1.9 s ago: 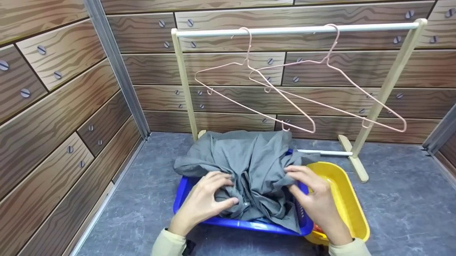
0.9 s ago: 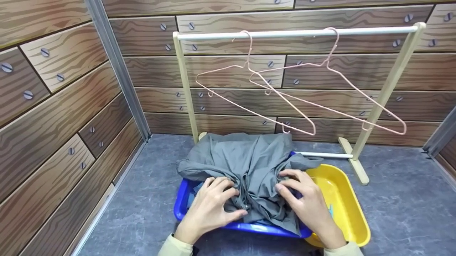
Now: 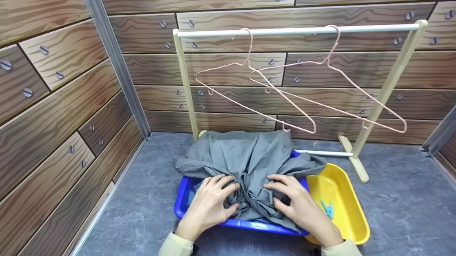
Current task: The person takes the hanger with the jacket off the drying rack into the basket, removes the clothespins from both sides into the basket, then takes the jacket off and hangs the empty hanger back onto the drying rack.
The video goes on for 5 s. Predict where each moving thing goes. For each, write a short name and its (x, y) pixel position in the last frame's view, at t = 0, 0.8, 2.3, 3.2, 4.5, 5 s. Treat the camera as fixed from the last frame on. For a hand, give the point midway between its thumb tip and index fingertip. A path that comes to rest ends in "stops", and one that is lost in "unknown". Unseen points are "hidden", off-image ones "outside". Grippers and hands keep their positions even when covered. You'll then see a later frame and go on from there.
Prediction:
left hand: (245, 197) (233, 183) (205, 157) (203, 151) (211, 162) (209, 164)
right hand: (273, 194) (286, 183) (297, 187) (298, 187) (311, 178) (311, 166)

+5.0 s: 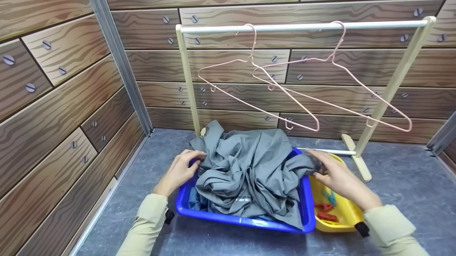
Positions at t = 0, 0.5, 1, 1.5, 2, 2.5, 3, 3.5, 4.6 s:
left hand: (211, 161) (211, 163) (212, 163) (212, 164) (212, 162) (213, 146) (218, 150) (224, 146) (212, 138)
right hand: (314, 164) (320, 167) (305, 160) (273, 187) (288, 171) (307, 151) (294, 147) (286, 149) (290, 145)

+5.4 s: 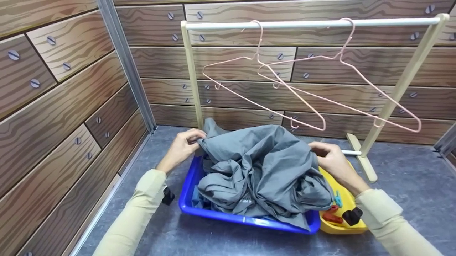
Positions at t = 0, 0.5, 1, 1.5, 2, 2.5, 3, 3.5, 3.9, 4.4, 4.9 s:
gray jacket: (260, 172) (264, 177) (263, 178) (262, 180) (261, 181) (259, 180) (258, 178) stops
left hand: (213, 144) (215, 159) (217, 175) (221, 175) (230, 182) (229, 187) stops
right hand: (307, 155) (311, 168) (311, 177) (319, 175) (321, 195) (306, 200) (300, 180) (299, 176) (309, 193) (303, 194) (304, 187)

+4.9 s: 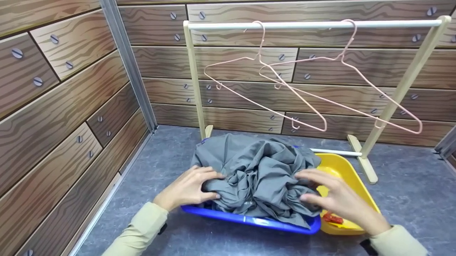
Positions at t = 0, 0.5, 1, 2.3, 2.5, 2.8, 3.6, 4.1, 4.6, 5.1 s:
left hand: (230, 188) (207, 151) (215, 146) (233, 163) (235, 162) (237, 171) (225, 137) (235, 139) (233, 145) (233, 139)
right hand: (304, 187) (316, 158) (307, 153) (289, 162) (285, 169) (283, 174) (294, 156) (282, 143) (272, 147) (278, 144)

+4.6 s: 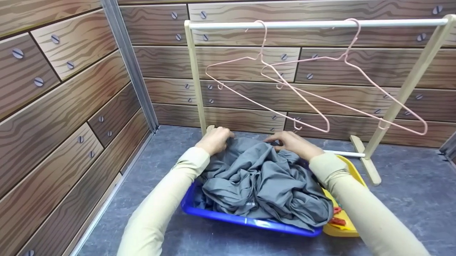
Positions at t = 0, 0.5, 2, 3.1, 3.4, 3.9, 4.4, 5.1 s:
left hand: (234, 145) (234, 140) (228, 166) (252, 191) (250, 195) (230, 160) (218, 160) (250, 181)
right hand: (274, 147) (280, 145) (315, 170) (265, 179) unknown

